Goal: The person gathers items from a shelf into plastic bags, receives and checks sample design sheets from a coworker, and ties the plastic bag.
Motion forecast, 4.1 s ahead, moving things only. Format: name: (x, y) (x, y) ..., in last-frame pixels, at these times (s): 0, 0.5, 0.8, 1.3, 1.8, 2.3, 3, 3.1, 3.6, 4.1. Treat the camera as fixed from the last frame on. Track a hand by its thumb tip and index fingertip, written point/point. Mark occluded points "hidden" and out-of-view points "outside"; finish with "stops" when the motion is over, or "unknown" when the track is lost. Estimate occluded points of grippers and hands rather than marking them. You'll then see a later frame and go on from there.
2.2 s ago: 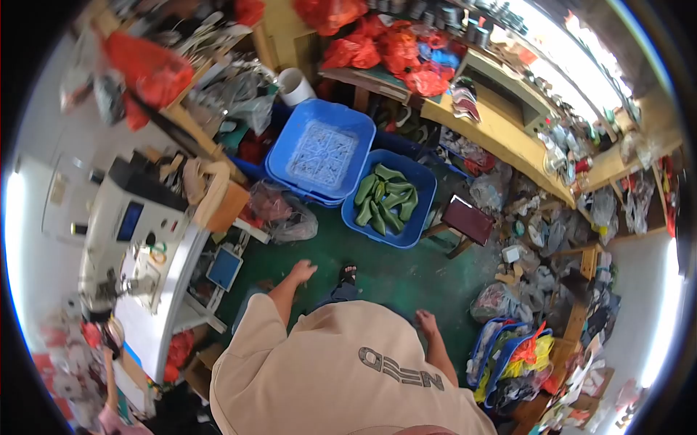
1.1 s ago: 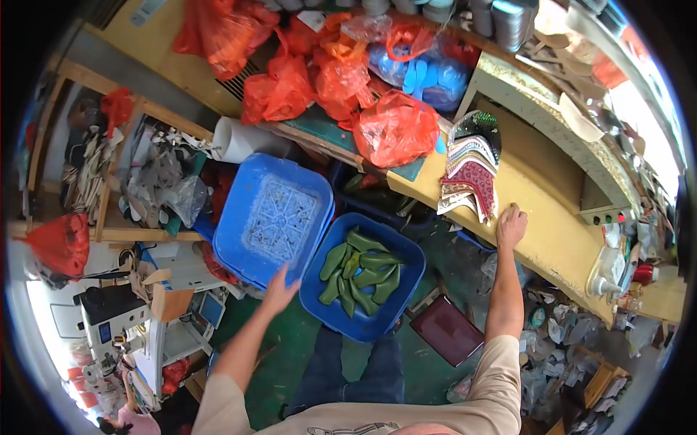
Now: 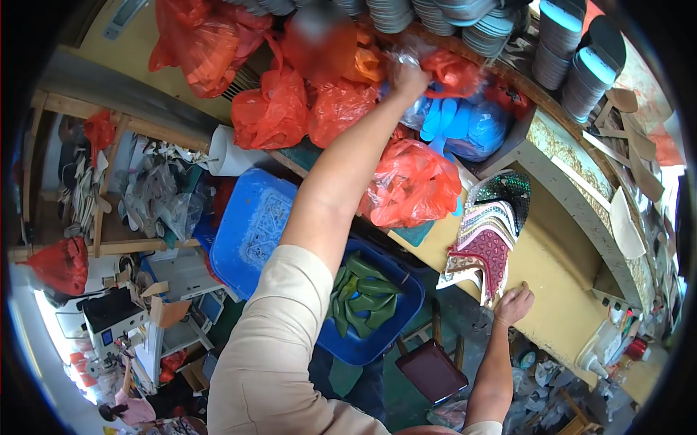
orange plastic bag with black print: (368, 65) (368, 65) (354, 49) (362, 54) (378, 73) (274, 91) (234, 294) (240, 294) (254, 265) (256, 273)
clear plastic bag: (405, 54) (401, 53) (411, 60) (429, 76) (432, 132) (303, 121) (236, 323) (244, 318) (251, 279) hidden
small red plastic bag: (451, 74) (418, 99) (438, 71) (432, 135) (426, 188) (332, 183) (262, 345) (263, 342) (270, 300) (271, 308)
crumpled red plastic bag: (340, 109) (340, 109) (340, 109) (340, 109) (340, 109) (315, 213) (312, 245) (312, 245) (356, 226) (258, 279)
left hand: (424, 68)/(416, 60) (381, 61)/(372, 47) (400, 50)/(397, 45) (415, 70)/(422, 62) (418, 127)/(424, 120) (263, 123)/(283, 115) (242, 314)/(241, 307) (249, 312)/(249, 304) (260, 282)/(262, 273) (267, 285)/(266, 279)
right hand: (518, 291)/(526, 282) (517, 291)/(526, 283) (516, 291)/(526, 282) (515, 291)/(526, 283) (516, 292)/(525, 284) (516, 293)/(526, 286) (384, 332)/(400, 320) (346, 305)/(366, 286) (365, 235)/(372, 228) (272, 303)/(271, 283)

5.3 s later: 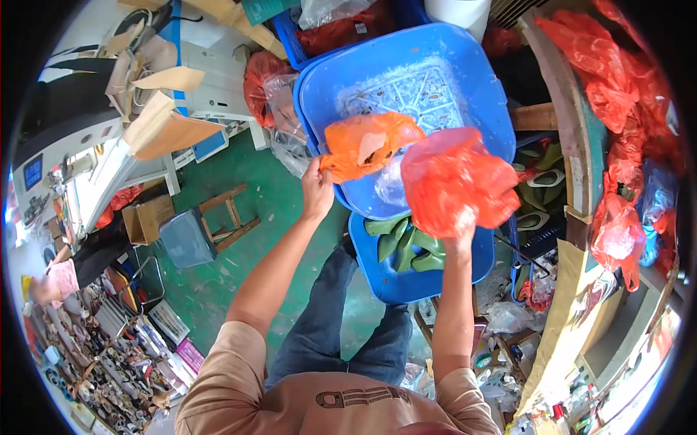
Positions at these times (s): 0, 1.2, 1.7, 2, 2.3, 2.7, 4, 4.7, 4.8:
orange plastic bag with black print: (365, 144) (351, 170) (354, 177) (362, 230) (365, 355) (366, 423) (318, 386) (388, 382) (400, 388)
clear plastic bag: (392, 183) (392, 183) (424, 173) (454, 326) hidden hidden outside (422, 407) (430, 409)
thin red plastic bag: (667, 228) (667, 228) (667, 228) (667, 228) (667, 228) (667, 228) (667, 228) (667, 228) (658, 215)
left hand: (331, 164)/(332, 161) (327, 192)/(331, 184) (328, 205)/(336, 184) (371, 279)/(384, 253) (412, 417)/(431, 401) outside (296, 385)/(297, 374) (359, 419)/(353, 411) (367, 427)/(361, 420)
right hand: (459, 202)/(456, 185) (354, 195)/(358, 177) (423, 203)/(423, 198) (439, 296)/(442, 287) (384, 361)/(386, 349) (388, 390)/(392, 375) (454, 403)/(471, 396) (670, 222)/(676, 242) (672, 213)/(672, 230)

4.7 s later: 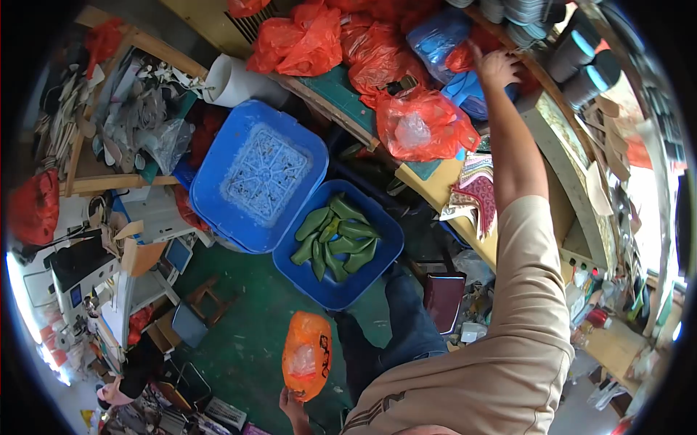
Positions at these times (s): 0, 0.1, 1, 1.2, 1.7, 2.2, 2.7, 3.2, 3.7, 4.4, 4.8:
orange plastic bag with black print: (306, 356) (319, 359) (315, 368) (285, 382) (301, 335) (300, 339) (337, 339) (353, 321) (334, 318) (326, 362) outside
clear plastic bag: (304, 359) (315, 363) (309, 375) (284, 389) hidden hidden hidden hidden hidden hidden hidden
thin red plastic bag: (460, 58) (463, 55) (412, 169) (349, 343) (316, 307) (302, 344) (333, 359) (343, 352) (330, 342) (321, 367) hidden
large red plastic bag with white label: outside outside outside outside outside outside outside outside outside (199, 296) (227, 408)
left hand: (289, 389)/(288, 385) (297, 394)/(295, 391) (294, 396)/(297, 395) (280, 402)/(283, 397) (296, 407)/(298, 400) (287, 367)/(288, 367) (318, 379)/(320, 376) (326, 374)/(326, 368) (318, 370)/(320, 363) (299, 390)/(286, 380) outside/(253, 421)
right hand: (469, 42)/(513, 47) (473, 33)/(508, 44) (418, 184)/(414, 165) (355, 349)/(338, 336) (288, 340)/(281, 328) (329, 248)/(327, 229) (376, 8)/outside outside (419, 22)/(417, 10) (208, 241)/(191, 224) (226, 398)/(222, 393)

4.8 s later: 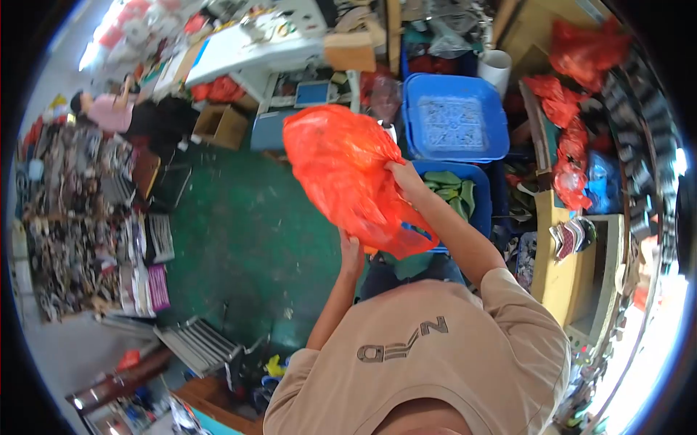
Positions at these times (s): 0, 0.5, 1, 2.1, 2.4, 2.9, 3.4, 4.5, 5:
orange plastic bag with black print: (370, 250) (273, 290) (201, 257) (135, 231) (128, 218) (132, 203) (116, 175) (115, 148) (118, 152)
large red plastic bag with white label: (351, 176) (268, 218) (222, 197) (124, 195) (116, 189) (118, 161) (111, 140) (126, 126) (133, 118)
yellow plastic bag: hidden hidden hidden (141, 190) (134, 181) (128, 159) (123, 136) (132, 119) (113, 96)
left hand: (354, 235)/(348, 215) (264, 249)/(257, 243) (212, 228)/(211, 222) (138, 207)/(137, 206) (130, 195)/(131, 200) (137, 186)/(139, 190) (119, 164)/(120, 163) (121, 141)/(120, 140) (124, 140)/(123, 139)
right hand: (385, 163)/(379, 160) (298, 186)/(295, 187) (257, 189)/(264, 160) (137, 184)/(140, 188) (124, 154)/(124, 160) (117, 134)/(116, 140) (125, 113)/(126, 115) (132, 115)/(132, 118) (114, 83)/(115, 84)

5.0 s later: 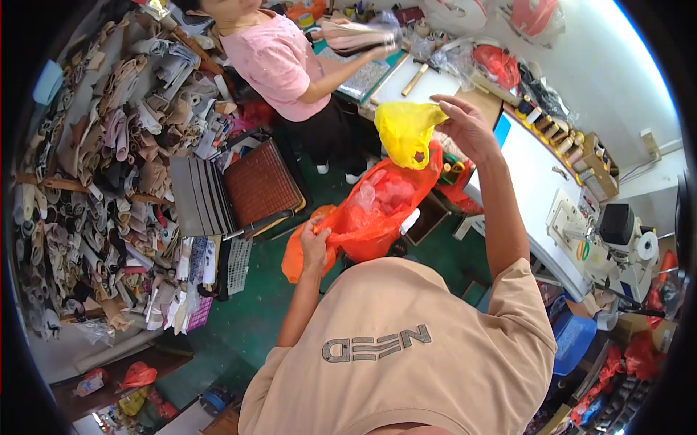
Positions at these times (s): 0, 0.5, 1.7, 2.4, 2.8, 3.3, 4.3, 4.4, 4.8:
orange plastic bag with black print: (301, 248) (283, 257) (271, 260) (269, 251) (265, 251) (262, 252) (267, 253) (269, 252) (276, 252)
large red plastic bag with white label: (381, 203) (361, 224) (338, 217) (341, 214) (340, 226) (345, 228) (343, 232) (345, 232) (353, 236)
yellow plastic bag: (406, 130) (394, 163) (419, 150) (415, 157) (425, 152) (413, 122) (411, 131) (410, 131) (392, 104)
left hand: (328, 230)/(323, 217) (317, 241)/(312, 228) (296, 251)/(291, 236) (284, 249)/(283, 237) (282, 248)/(281, 236) (280, 249)/(282, 239) (283, 251)/(286, 243) (284, 251)/(287, 244) (289, 254)/(292, 246)
right hand: (446, 105)/(435, 98) (416, 181)/(414, 180) (443, 131)/(436, 137) (431, 145)/(430, 142) (444, 130)/(444, 127) (432, 94)/(433, 92) (415, 115)/(414, 118) (411, 119)/(408, 121) (424, 113)/(417, 112)

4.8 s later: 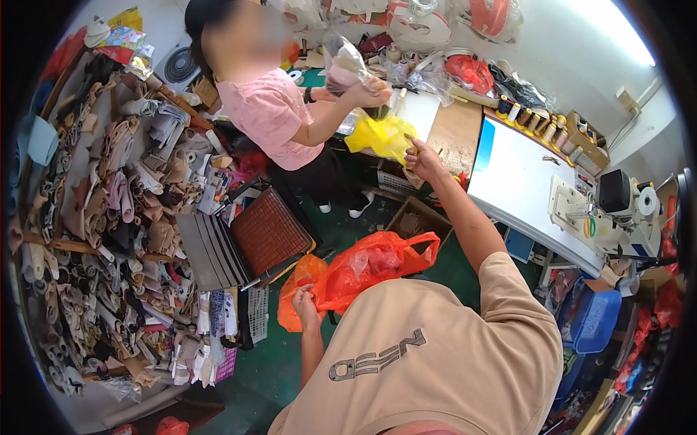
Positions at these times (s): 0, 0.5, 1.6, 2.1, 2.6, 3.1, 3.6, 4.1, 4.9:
orange plastic bag with black print: (297, 294) (301, 296) (305, 298) (300, 291) (308, 280) (313, 300) (313, 310) (314, 306) (318, 306)
yellow plastic bag: (381, 136) (382, 114) (272, 90) stops
left hand: (311, 294)/(312, 286) (312, 300)/(313, 292) (316, 304)/(316, 296) (313, 293)/(314, 285) (312, 298)/(313, 289) (323, 317)/(325, 309) (335, 319)/(336, 313) (337, 316)/(335, 311) (345, 325)/(339, 311)
right hand: (412, 138)/(405, 138) (415, 115)/(412, 111) (387, 106)/(380, 101) (403, 219)/(405, 200) (425, 197)/(430, 184) (434, 196)/(440, 182) (433, 195)/(438, 180) (432, 194)/(436, 178) (435, 195)/(434, 188)

